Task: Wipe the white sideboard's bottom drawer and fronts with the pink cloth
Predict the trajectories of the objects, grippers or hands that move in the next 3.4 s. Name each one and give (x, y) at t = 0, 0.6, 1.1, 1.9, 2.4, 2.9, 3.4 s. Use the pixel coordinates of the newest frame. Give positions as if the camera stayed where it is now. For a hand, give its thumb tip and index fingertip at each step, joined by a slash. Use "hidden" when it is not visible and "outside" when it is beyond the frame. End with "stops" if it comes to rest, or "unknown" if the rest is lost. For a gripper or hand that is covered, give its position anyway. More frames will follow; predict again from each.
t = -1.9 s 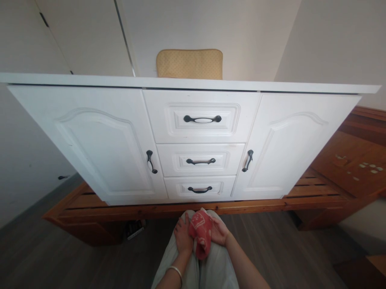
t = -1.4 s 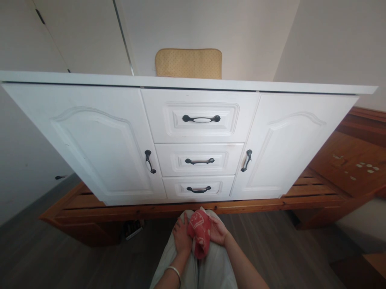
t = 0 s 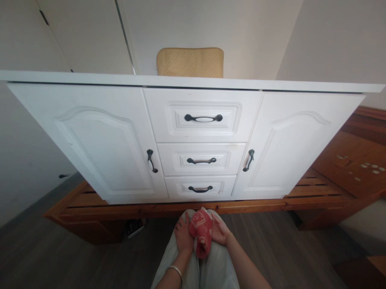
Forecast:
right hand: (211, 213)/(202, 214) (210, 213)/(202, 213) (210, 213)/(202, 214) (210, 213)/(201, 214) (210, 213)/(201, 214) (210, 213)/(202, 214) (207, 230)/(201, 218)

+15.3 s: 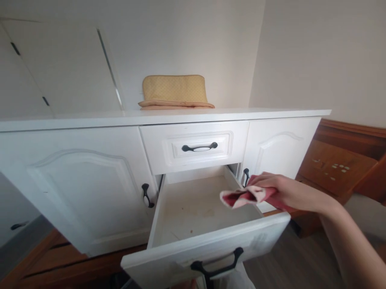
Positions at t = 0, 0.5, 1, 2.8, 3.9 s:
pink patterned cloth: (249, 196) hidden hidden (156, 191) (224, 173)
white drawer with black handle: (212, 257) (209, 234) (207, 216) (200, 185) (200, 185)

